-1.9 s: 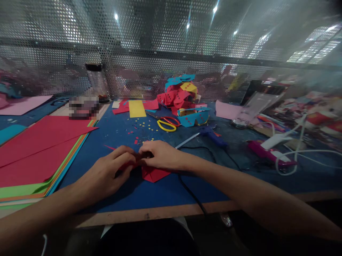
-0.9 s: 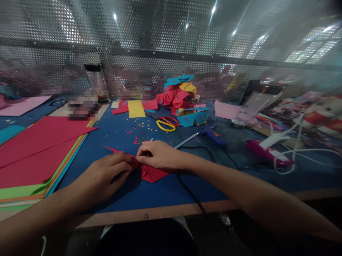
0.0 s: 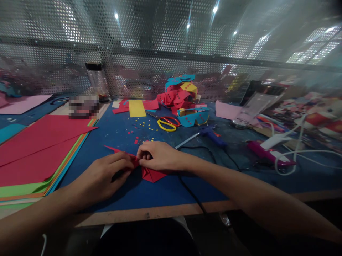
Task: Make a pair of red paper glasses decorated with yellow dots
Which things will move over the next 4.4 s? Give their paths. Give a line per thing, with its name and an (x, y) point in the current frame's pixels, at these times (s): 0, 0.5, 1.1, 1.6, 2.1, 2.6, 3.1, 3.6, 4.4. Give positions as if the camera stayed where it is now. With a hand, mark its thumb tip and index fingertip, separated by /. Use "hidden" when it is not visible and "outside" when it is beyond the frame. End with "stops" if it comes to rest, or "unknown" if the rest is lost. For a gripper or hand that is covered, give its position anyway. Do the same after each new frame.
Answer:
left hand: (129, 169)/(136, 169) (129, 170)/(134, 172) (129, 170)/(135, 173) (128, 170)/(133, 175) stops

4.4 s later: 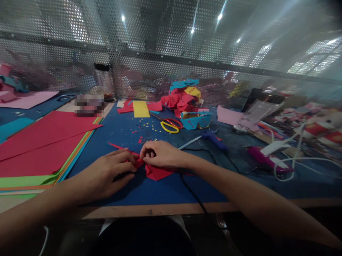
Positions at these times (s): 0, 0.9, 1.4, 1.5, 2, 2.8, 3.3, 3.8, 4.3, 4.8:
red paper glasses frame: (143, 164) (146, 163) (145, 151) (144, 142) (144, 123) (145, 133) (143, 139) (142, 147) (142, 149) (144, 151)
blue hot glue gun: (214, 140) (214, 140) (214, 140) (214, 140) (214, 140) (214, 140) (213, 138) (212, 136) (218, 137) (265, 120)
left hand: (133, 172)/(139, 175) (131, 159)/(136, 158) (132, 148)/(138, 150) (133, 141)/(137, 143) (139, 130)/(136, 132) (143, 136)/(139, 138) (145, 142)/(138, 145) (146, 148)/(142, 147) (146, 150)/(143, 147) (146, 152)/(143, 148)
right hand: (148, 159)/(142, 160) (150, 162)/(153, 161) (153, 144)/(153, 143) (160, 127)/(161, 124) (172, 107)/(174, 106) (152, 128)/(157, 136) (190, 112)/(189, 116) (210, 141)/(217, 136) (220, 140)/(222, 136) (247, 127)/(238, 129)

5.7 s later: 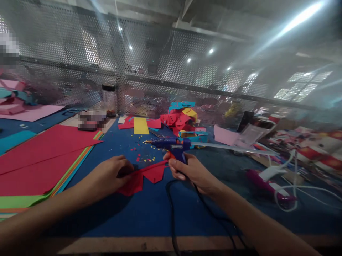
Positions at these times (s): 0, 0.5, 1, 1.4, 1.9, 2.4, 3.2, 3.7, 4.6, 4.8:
red paper glasses frame: (142, 174) (139, 177) (135, 178) (135, 179) (135, 179) (136, 179) (136, 178) (137, 178) stops
blue hot glue gun: (174, 147) (167, 163) (159, 174) (157, 175) (157, 175) (159, 174) (163, 173) (164, 171) (167, 169) (171, 163)
left hand: (128, 175)/(134, 173) (120, 176)/(123, 177) (123, 176)/(125, 178) (120, 177)/(125, 177) (121, 177)/(125, 177) (120, 178)/(125, 177) (120, 178)/(124, 177) (121, 177)/(124, 177) (121, 177)/(125, 177) (122, 176)/(128, 175)
right hand: (167, 158)/(164, 159) (158, 175)/(157, 173) (155, 186)/(151, 177) (153, 188)/(150, 179) (154, 187)/(150, 174) (159, 187)/(154, 178) (161, 184)/(162, 185) (163, 183)/(163, 182) (165, 179)/(164, 174) (165, 176)/(169, 179)

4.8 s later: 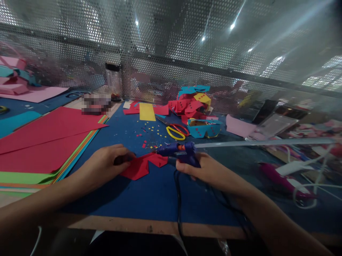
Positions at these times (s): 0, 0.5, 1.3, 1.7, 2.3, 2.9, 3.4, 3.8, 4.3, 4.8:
blue hot glue gun: (182, 151) (168, 143) (164, 147) (164, 146) (165, 144) (167, 143) (169, 140) (170, 140) (171, 139) (172, 139)
left hand: (128, 161)/(135, 160) (128, 161)/(138, 162) (130, 163)/(143, 162) (131, 161)/(143, 162) (131, 161)/(145, 160) (134, 158)/(146, 159) (138, 153)/(145, 158) (136, 154)/(147, 157) (136, 154)/(149, 156) (135, 154)/(150, 156)
right hand: (174, 164)/(177, 168) (161, 153)/(161, 153) (158, 155)/(159, 156) (157, 155)/(158, 155) (159, 154)/(158, 154) (160, 152)/(160, 155) (161, 150)/(160, 153) (161, 149)/(160, 154) (162, 148)/(161, 154) (163, 147)/(163, 153)

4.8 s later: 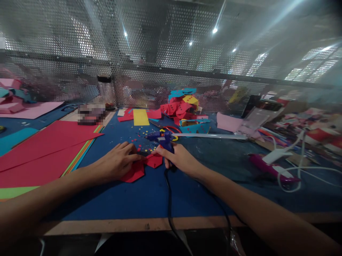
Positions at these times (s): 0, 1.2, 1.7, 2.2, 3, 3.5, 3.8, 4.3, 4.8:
blue hot glue gun: (164, 140) (165, 138) (166, 139) (167, 138) (164, 140) (160, 142) (164, 139) (168, 138) (177, 147)
left hand: (130, 158)/(146, 158) (136, 158)/(147, 158) (136, 160)/(141, 163) (135, 162)/(140, 165) (132, 162)/(138, 167) (132, 162)/(138, 167) (131, 163)/(139, 167) (132, 164)/(139, 165) (131, 162)/(140, 164)
right hand: (156, 148)/(156, 154) (157, 148)/(156, 154) (158, 148)/(158, 153) (159, 148)/(158, 153) (156, 149)/(154, 155) (152, 152)/(152, 151) (157, 148)/(158, 148) (160, 146)/(160, 148) (169, 160)/(176, 169)

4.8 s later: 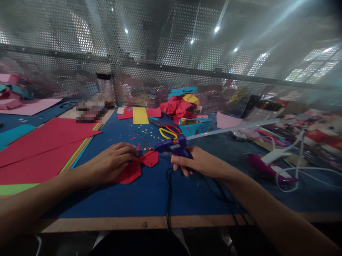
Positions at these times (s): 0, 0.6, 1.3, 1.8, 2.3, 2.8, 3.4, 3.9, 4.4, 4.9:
blue hot glue gun: (176, 146) (173, 157) (171, 158) (173, 158) (174, 158) (176, 156) (177, 146) (178, 142) stops
left hand: (129, 161)/(139, 162) (129, 165)/(144, 167) (129, 165)/(146, 166) stops
right hand: (168, 159)/(175, 168) (170, 171)/(182, 180) (169, 171)/(180, 176) (170, 173)/(179, 174) (172, 174)/(181, 173) (173, 172)/(188, 174) (174, 158)/(178, 165) (174, 154)/(176, 161) (174, 152)/(176, 159) (175, 151)/(176, 158)

